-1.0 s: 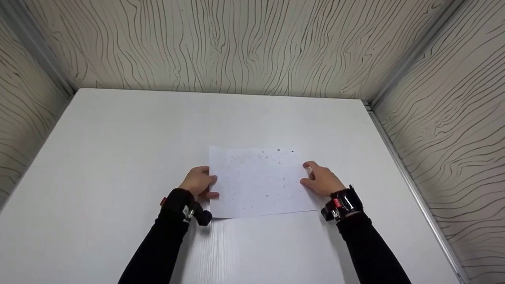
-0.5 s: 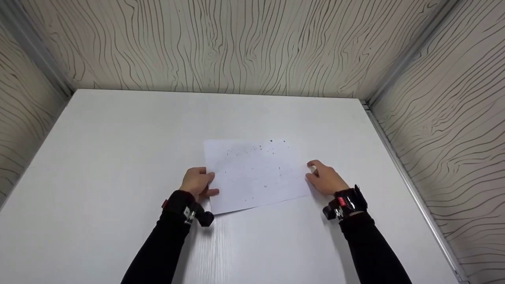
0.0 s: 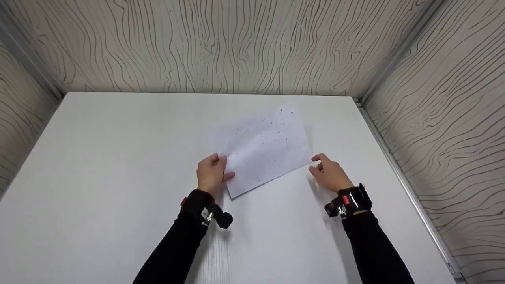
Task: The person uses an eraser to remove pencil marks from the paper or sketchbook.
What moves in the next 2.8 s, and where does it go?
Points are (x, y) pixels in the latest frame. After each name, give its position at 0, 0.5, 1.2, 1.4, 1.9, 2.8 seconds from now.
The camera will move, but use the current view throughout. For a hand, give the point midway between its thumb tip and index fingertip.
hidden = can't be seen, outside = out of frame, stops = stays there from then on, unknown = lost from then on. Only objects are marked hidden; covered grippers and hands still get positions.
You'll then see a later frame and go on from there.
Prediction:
white sheet of paper: (263, 151) (290, 136) (288, 142) (293, 129) (290, 135) (283, 134)
left hand: (231, 163) (265, 156) (263, 160) (263, 159) (257, 162) (250, 162)
right hand: (317, 171) (323, 179) (321, 180) (322, 181) (318, 181) (314, 181)

